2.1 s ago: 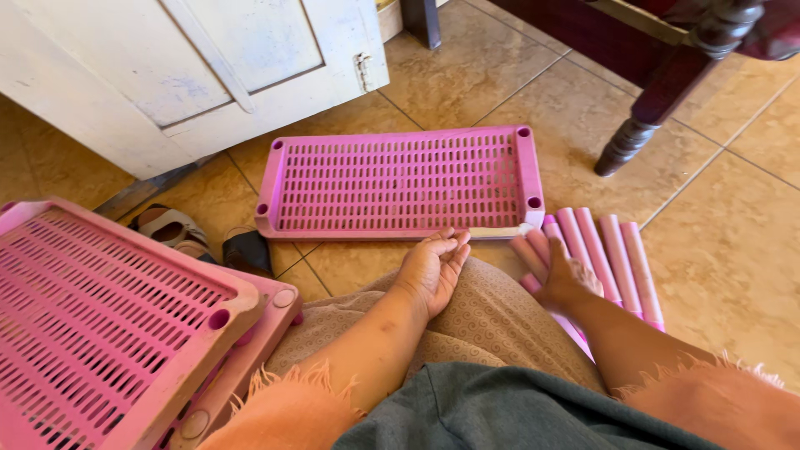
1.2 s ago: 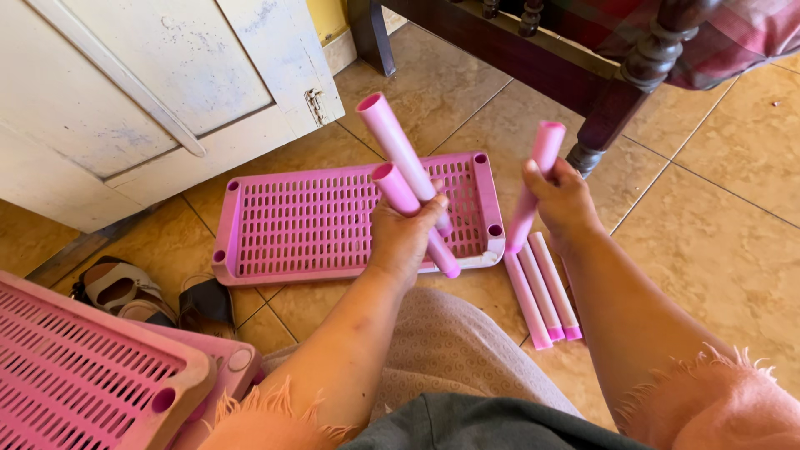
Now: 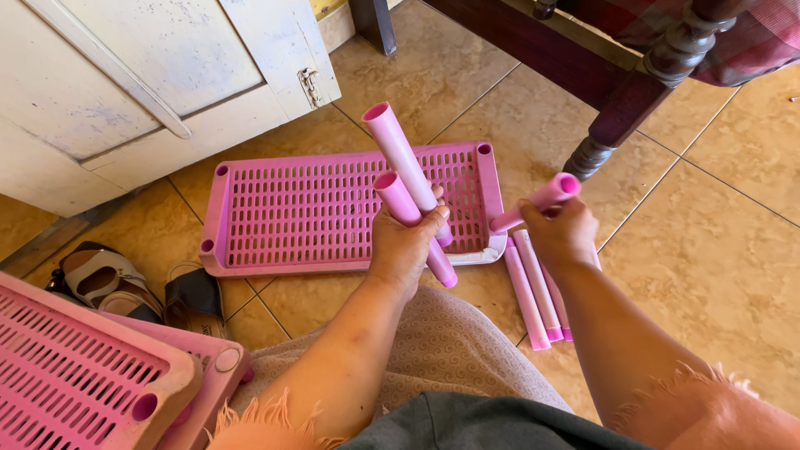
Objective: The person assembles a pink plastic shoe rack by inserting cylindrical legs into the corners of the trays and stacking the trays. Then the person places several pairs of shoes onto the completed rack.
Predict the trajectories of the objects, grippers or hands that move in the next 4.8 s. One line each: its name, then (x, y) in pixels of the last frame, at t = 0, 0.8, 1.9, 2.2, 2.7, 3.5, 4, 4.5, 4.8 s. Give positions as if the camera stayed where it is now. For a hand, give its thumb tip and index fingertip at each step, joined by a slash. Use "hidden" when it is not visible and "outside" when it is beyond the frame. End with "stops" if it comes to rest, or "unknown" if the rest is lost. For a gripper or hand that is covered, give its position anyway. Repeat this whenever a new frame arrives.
pink plastic tube leg: (535, 204) (504, 206) (500, 201) (494, 203) (489, 203) (511, 186) stops
pink plastic tube leg: (406, 170) (413, 169) (389, 165) (415, 173) (425, 193) (458, 138) (521, 109) (498, 118) (493, 114)
pink plastic tube leg: (415, 229) (419, 228) (390, 215) (405, 218) (404, 233) (427, 178) (433, 177) (494, 174) (498, 169)
left hand: (444, 209)/(437, 188) (452, 208)/(446, 195) (415, 199)/(404, 184) (418, 211)/(406, 190) (414, 229)/(407, 206) (445, 183)/(439, 150) (454, 179)/(447, 155) (504, 181)/(510, 160) (534, 170)/(530, 173)
right hand: (522, 208)/(540, 209) (474, 166)/(494, 180) (487, 156)/(508, 174) (484, 155)/(503, 178) (502, 149)/(504, 172) (455, 118)/(454, 117) (531, 84)/(549, 88) (500, 97)/(521, 93) (488, 92)/(508, 84)

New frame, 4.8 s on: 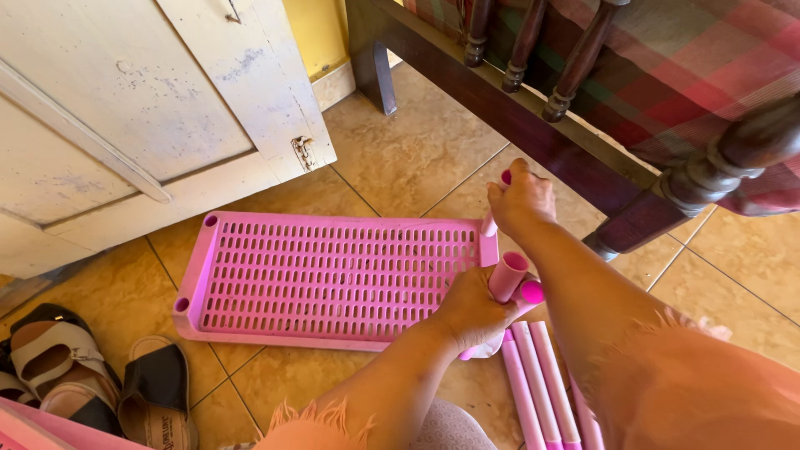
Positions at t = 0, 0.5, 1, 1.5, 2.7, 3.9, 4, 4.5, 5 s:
pink plastic tube leg: (494, 210) (488, 230) (487, 211) stops
pink plastic tube leg: (499, 290) (397, 293) (224, 287) (168, 280) (119, 294) stops
pink plastic tube leg: hidden hidden hidden hidden hidden outside (523, 447) (214, 270) (172, 193)
left hand: (539, 299)/(533, 295) (423, 287)/(422, 270) (250, 302)/(220, 282) (213, 369)/(168, 339) (204, 390)/(192, 346) (463, 423)/(453, 375) (448, 415)/(438, 363) (269, 338)/(239, 289) (146, 275)/(109, 239)
right hand: (489, 188)/(510, 179) (475, 206)/(501, 177) (194, 290)/(215, 274) (175, 246)/(198, 237) (224, 317)/(242, 303) (490, 405)/(506, 385) (475, 399)/(495, 383) (267, 241)/(289, 225) (199, 171)/(225, 158)

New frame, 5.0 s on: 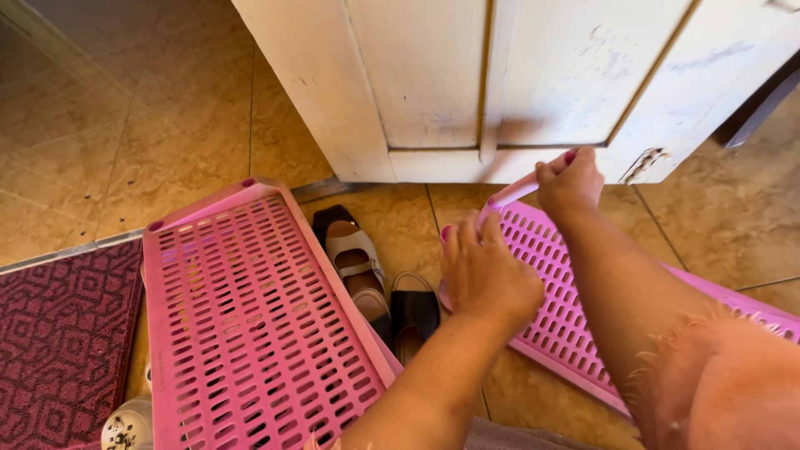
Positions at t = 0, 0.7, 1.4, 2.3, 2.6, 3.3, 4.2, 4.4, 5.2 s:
pink plastic tube leg: (531, 183) (496, 166) (471, 195) hidden hidden hidden hidden hidden hidden
pink slotted plastic tray: (256, 328) (256, 328) (269, 341) (598, 242) outside (689, 238) (667, 255) stops
left hand: (519, 264)/(491, 213) (495, 264)/(466, 211) (179, 380)/(149, 375) (336, 235)/(310, 179) outside (542, 305)/(536, 280) (550, 305)/(539, 298) (546, 303)/(533, 299) (600, 320)/(580, 294)
right hand: (538, 164)/(568, 160) (498, 153)/(542, 108) (374, 427)/(383, 402) (701, 433)/(640, 341) (733, 402)/(704, 336) outside outside outside outside

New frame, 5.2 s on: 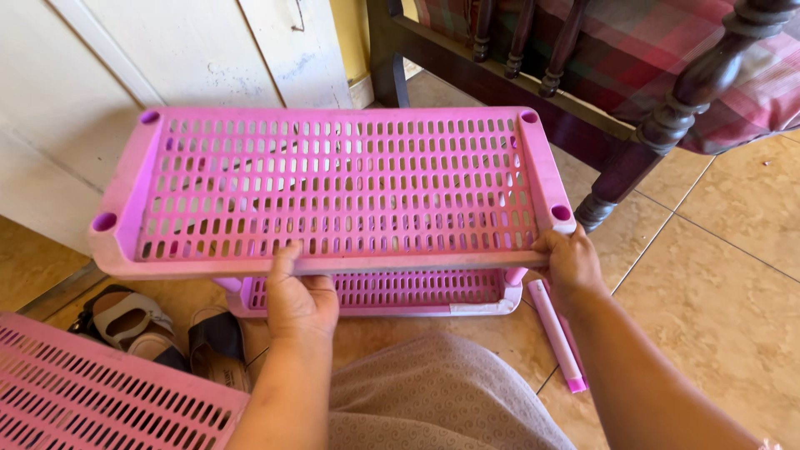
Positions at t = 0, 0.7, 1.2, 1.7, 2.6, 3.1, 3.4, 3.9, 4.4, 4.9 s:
pink slotted plastic tray: (338, 188) (342, 192) (348, 197) (349, 198) (358, 207) (373, 206) (377, 201) (377, 200) (381, 197) (385, 191)
left hand: (293, 245)/(281, 236) (320, 253)/(297, 229) (320, 252)/(295, 230) (321, 251)/(294, 230) (320, 253)/(295, 234) (320, 253)/(300, 238) (323, 247)/(308, 236) (321, 242)/(318, 234) (242, 252)/(249, 253) (130, 218)/(160, 218)
right hand: (543, 239)/(548, 226) (567, 154)/(546, 159) (531, 128)/(519, 134) (528, 131)/(519, 135) (543, 127)/(525, 141) (531, 124)/(527, 133) (421, 204)/(427, 167) (366, 267)/(328, 238) stops

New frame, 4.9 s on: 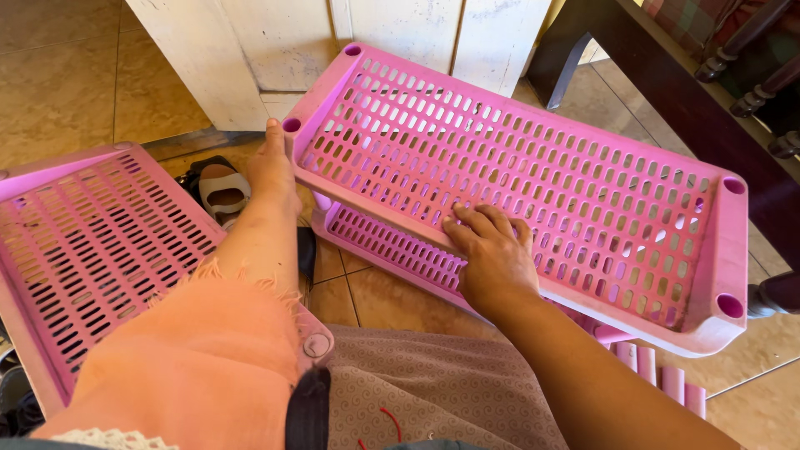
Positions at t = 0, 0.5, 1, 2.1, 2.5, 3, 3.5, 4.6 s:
pink slotted plastic tray: (506, 188) (507, 178) (520, 200) (512, 190) stops
pink plastic tube leg: hidden hidden hidden hidden hidden hidden (764, 332) outside
pink plastic tube leg: hidden hidden hidden hidden hidden hidden (715, 309) (686, 279)
pink plastic tube leg: hidden hidden hidden hidden hidden hidden (676, 291) (643, 259)
left hand: (269, 118)/(291, 128) (276, 131)/(290, 154) (331, 223)/(302, 197) (623, 416)/(621, 404) (613, 415)/(612, 405) (707, 441)/(669, 403) (747, 345)/(727, 308) (709, 273)/(689, 264)
right hand: (476, 262)/(445, 217) (490, 252)/(452, 225) (484, 260)/(467, 229) (596, 425)/(676, 415) (603, 437)/(680, 419) (659, 409)/(771, 396) (692, 404)/(783, 295) (783, 217)/outside

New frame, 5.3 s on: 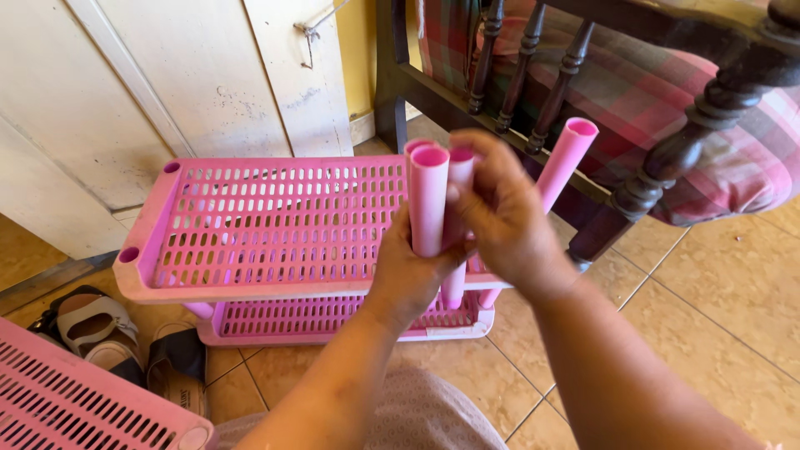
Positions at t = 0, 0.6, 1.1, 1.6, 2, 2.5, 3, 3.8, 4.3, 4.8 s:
pink plastic tube leg: (458, 225) (562, 95) (536, 104) (509, 103) (508, 99) (508, 99) hidden hidden hidden hidden
pink plastic tube leg: (414, 150) (446, 62) (455, 82) (460, 85) (451, 116) (282, 212) (123, 183) (30, 192) stops
pink plastic tube leg: (428, 215) (455, 135) (456, 143) (458, 146) (433, 143) (229, 229) outside (106, 208) (187, 100) (180, 101)
left hand: (471, 242)/(450, 206) (493, 155)/(483, 128) (489, 172)/(487, 139) (486, 174)/(487, 140) (461, 180)/(464, 143) (268, 246)/(271, 206) outside (139, 257)/(115, 239) (184, 239)/(159, 207) (185, 238)/(170, 210)
right hand: (452, 188)/(458, 141) (576, 58)/(584, 29) (546, 86)/(559, 61) (506, 84)/(519, 62) (532, 71)/(527, 58) (280, 185)/(284, 173) (111, 164)/(143, 151) (90, 239)/(92, 220) (166, 95)/(191, 97) (158, 94)/(181, 93)

